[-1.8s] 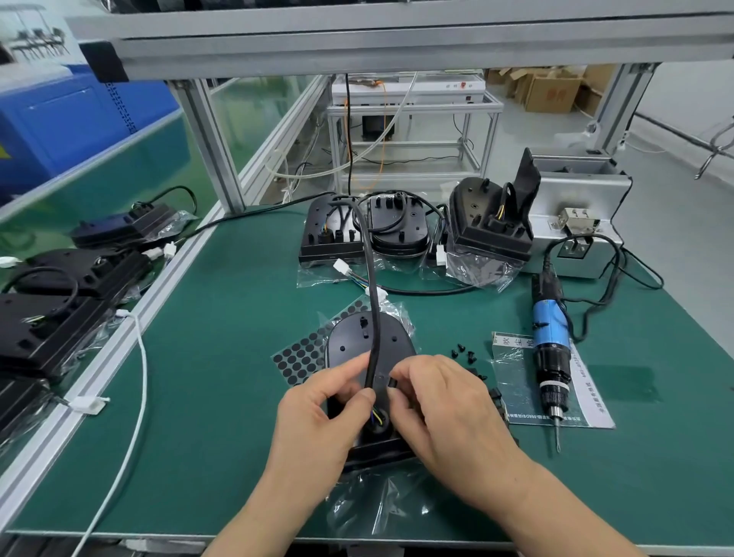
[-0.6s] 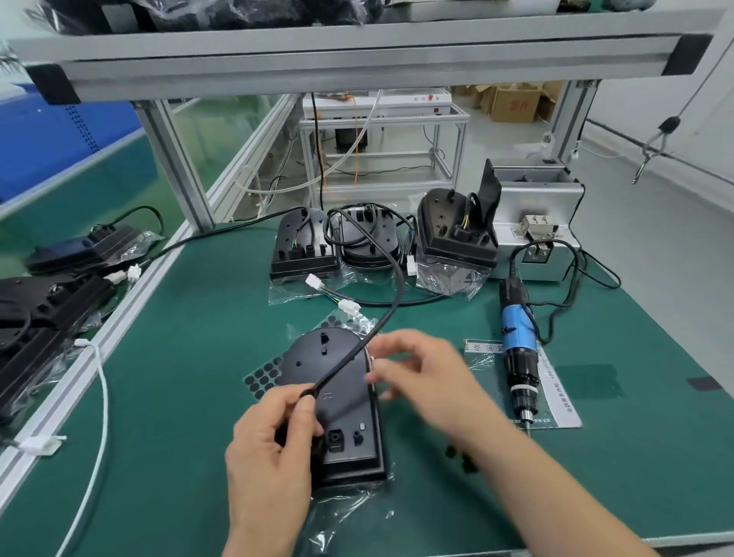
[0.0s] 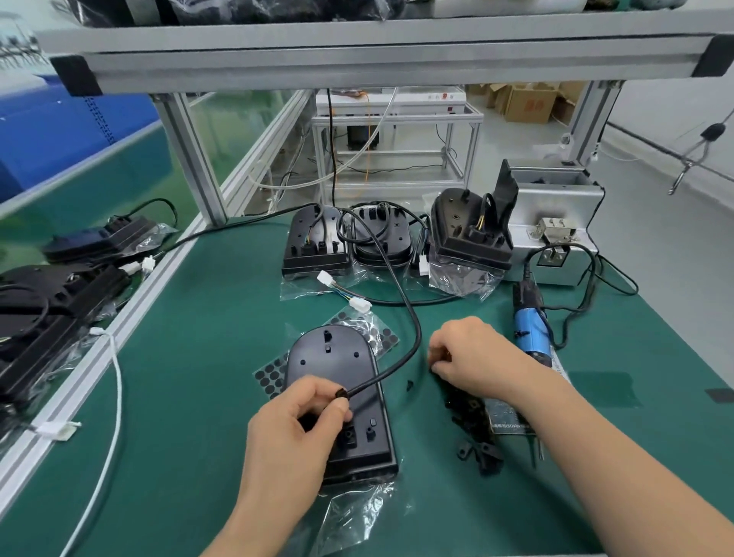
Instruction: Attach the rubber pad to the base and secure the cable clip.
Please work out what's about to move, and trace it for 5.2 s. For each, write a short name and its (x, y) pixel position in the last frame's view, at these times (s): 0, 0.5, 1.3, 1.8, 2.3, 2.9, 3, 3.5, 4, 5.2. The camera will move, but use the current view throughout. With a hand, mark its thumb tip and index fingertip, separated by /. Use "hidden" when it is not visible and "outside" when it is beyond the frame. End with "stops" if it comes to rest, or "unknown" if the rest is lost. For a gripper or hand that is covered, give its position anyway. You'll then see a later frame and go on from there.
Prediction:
black plastic base with cable: (339, 402) (338, 404) (338, 403) (338, 403) (339, 405) (324, 395) stops
small black cable clip: (342, 395) (342, 392) (342, 397) (342, 396) (344, 405) (351, 432) (349, 431) stops
small black screw: (409, 385) (388, 388) (344, 394) (343, 392) (345, 396) (357, 426) (357, 425) (358, 420) stops
left hand: (344, 402)/(351, 393) (338, 397)/(346, 395) (339, 402)/(354, 406) (339, 402)/(352, 406) (361, 459)/(347, 435) (341, 449)/(345, 440) (338, 450)/(341, 434) (333, 448)/(332, 440) (337, 451)/(331, 430) (336, 436)/(338, 436)
right hand: (437, 357)/(427, 360) (401, 380)/(407, 379) (349, 398)/(345, 398) (350, 397)/(349, 395) (345, 395)/(349, 397) (358, 433)/(362, 432) (358, 431)/(361, 431) (354, 421)/(360, 424) (350, 421)/(356, 422) (343, 422)/(354, 419)

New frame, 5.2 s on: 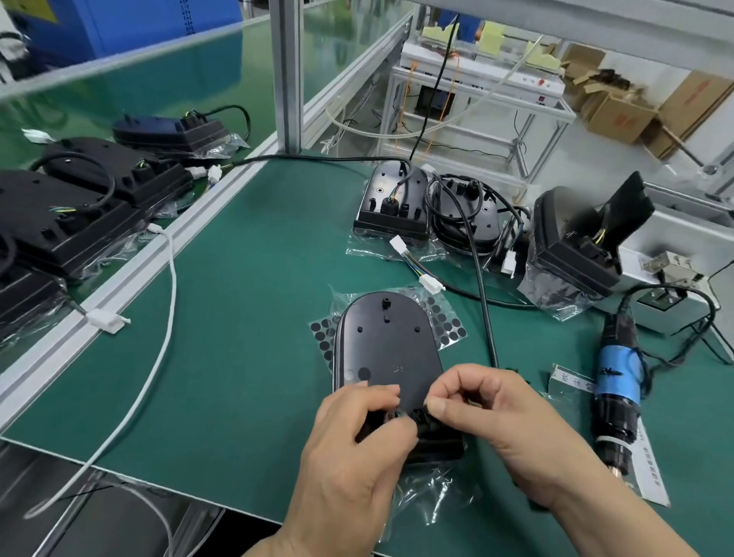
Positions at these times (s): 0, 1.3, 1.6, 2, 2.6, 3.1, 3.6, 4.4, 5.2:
blue and black electric screwdriver: (618, 389) (618, 389) (618, 389) (620, 386) (656, 317) (622, 293) (607, 297) (597, 298) (629, 319)
left hand: (402, 424)/(405, 425) (417, 418)/(424, 407) (412, 420)/(428, 414) (407, 423)/(418, 418) (397, 427)/(419, 418) (403, 428)/(423, 420) (401, 432)/(416, 418) (389, 431)/(413, 421) (390, 433)/(410, 425)
right hand: (416, 413)/(428, 413) (410, 405)/(430, 402) (555, 333)/(586, 339) (592, 375)/(647, 363) (725, 270)/(620, 266) (562, 245)/(567, 240) (535, 257)/(553, 247) (493, 280)/(524, 280) (549, 288)/(566, 272)

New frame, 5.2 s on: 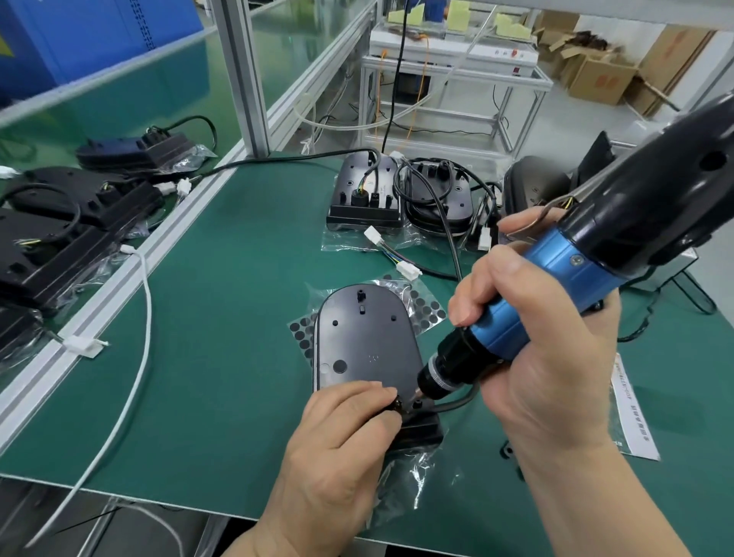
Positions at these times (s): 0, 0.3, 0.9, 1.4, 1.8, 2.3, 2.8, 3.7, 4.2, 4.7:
blue and black electric screwdriver: (560, 279) (570, 275) (564, 284) (537, 273) (513, 252) (481, 248) (493, 242) (501, 249) (650, 212) (617, 352)
left hand: (374, 422)/(391, 411) (376, 420)/(391, 411) (378, 420)/(391, 409) (380, 420)/(393, 409) (378, 420)/(389, 410) (377, 421)/(387, 414) (376, 419)/(391, 408) (378, 416)/(388, 420) (390, 416)/(394, 410) (392, 416)/(396, 412)
right hand: (488, 259)/(505, 240) (497, 251)/(513, 230) (477, 262)/(506, 237) (450, 259)/(475, 230) (417, 257)/(439, 238) (387, 254)/(406, 229) (395, 248)/(412, 225) (396, 263)/(415, 247) (614, 148)/(597, 173) (576, 340)/(624, 333)

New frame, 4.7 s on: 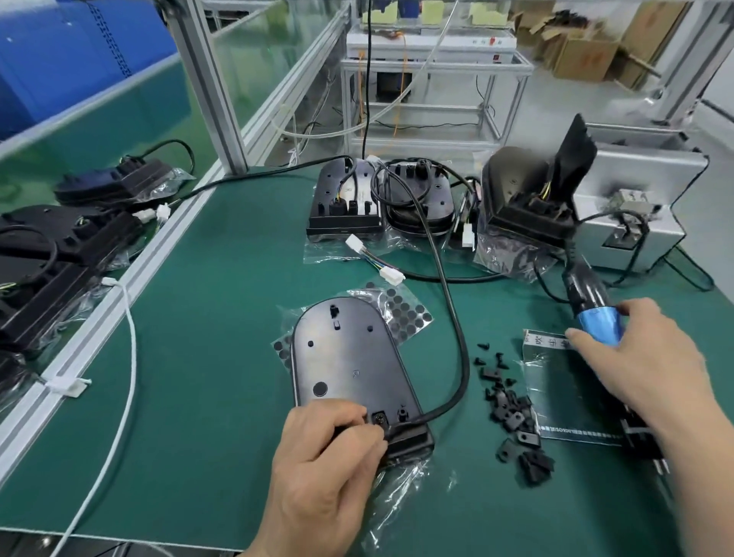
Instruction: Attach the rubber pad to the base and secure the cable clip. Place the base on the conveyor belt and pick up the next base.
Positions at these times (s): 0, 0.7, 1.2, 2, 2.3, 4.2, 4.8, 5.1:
black plastic base with cable: (353, 379) (360, 388) (391, 382) (390, 361) (378, 309) (69, 180) stops
black plastic base with cable: (345, 199) (345, 199) (345, 199) (345, 199) (345, 199) (324, 193) (314, 202) (308, 258)
small black cable clip: (380, 421) (380, 421) (427, 446) (419, 469) (362, 412) hidden hidden hidden
small black screw: (380, 417) (380, 417) (427, 439) (417, 457) hidden hidden hidden hidden
left hand: (377, 431)/(380, 427) (335, 385)/(270, 340) (349, 359)/(354, 343) (349, 343)/(354, 306) (335, 284)/(340, 238) (1, 196)/(5, 212) (281, 204)/(292, 225) (313, 251)/(320, 249)
right hand: (567, 331)/(615, 320) (430, 339)/(451, 316) (465, 307)/(445, 274) (483, 278)/(463, 236) (398, 241)/(407, 163) (302, 172)/(319, 165) (328, 168)/(328, 132) (304, 238)/(305, 175)

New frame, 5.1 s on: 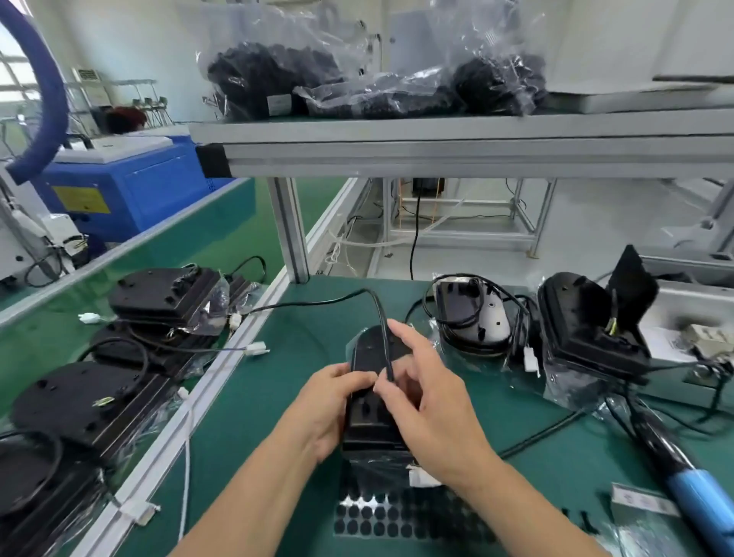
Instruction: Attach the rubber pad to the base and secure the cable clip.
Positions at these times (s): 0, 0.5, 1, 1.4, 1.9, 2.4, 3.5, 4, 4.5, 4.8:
black plastic base with cable: (378, 396) (425, 523) outside outside stops
sheet of round black rubber pads: (407, 511) (407, 511) (407, 511) (392, 451) (392, 458) (453, 460) (442, 447) stops
black cable with white connector: (539, 436) (539, 436) (577, 455) (584, 471) (516, 439) (573, 443) stops
left hand: (379, 380)/(384, 377) (400, 509)/(386, 454) (349, 479)/(313, 506) (381, 456)/(361, 441) (359, 423)/(387, 426) (446, 443)/(424, 447) (439, 431)/(447, 436) (448, 437)/(456, 430) stops
right hand: (378, 379)/(382, 322) (441, 471)/(459, 409) (459, 502)/(451, 457) (524, 556)/(526, 546) (515, 434)/(525, 416) (478, 448)/(477, 431) (457, 434)/(450, 421) (455, 432)/(459, 426) (458, 432)/(467, 429) (459, 434)/(468, 436)

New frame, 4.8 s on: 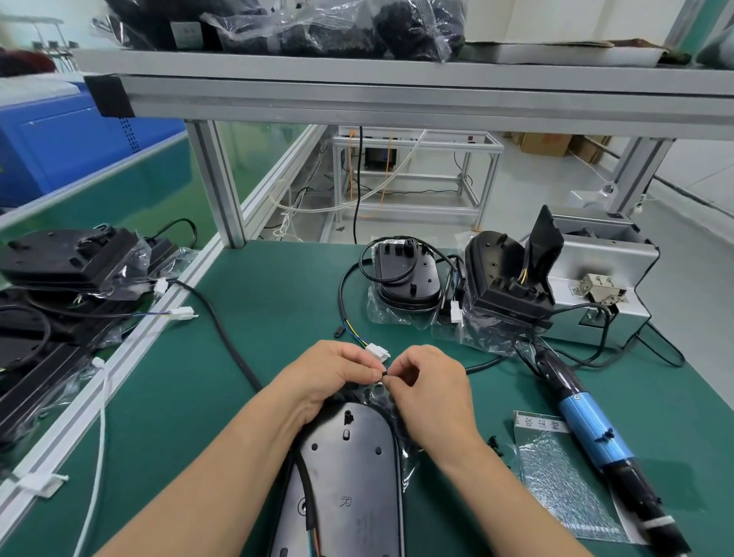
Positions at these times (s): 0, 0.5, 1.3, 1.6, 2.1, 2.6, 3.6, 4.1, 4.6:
sheet of round black rubber pads: (370, 394) (370, 393) (364, 390) (318, 440) (290, 427) stops
round black rubber pad: (385, 373) (385, 372) (357, 413) (343, 435) (311, 496) (302, 506) stops
left hand: (379, 383)/(384, 373) (379, 383)/(383, 373) (378, 379)/(380, 370) (346, 388)/(340, 379) (265, 514)/(272, 506) (272, 510)/(270, 512) (273, 509)/(270, 511) (298, 494)/(269, 512) (306, 501)/(263, 509)
right hand: (385, 377)/(392, 377) (387, 377)/(392, 378) (386, 366)/(393, 373) (344, 437)/(351, 443) (317, 487)/(328, 500) (306, 491)/(305, 507) (309, 485)/(323, 495) (305, 480)/(316, 494) (324, 472)/(316, 481)

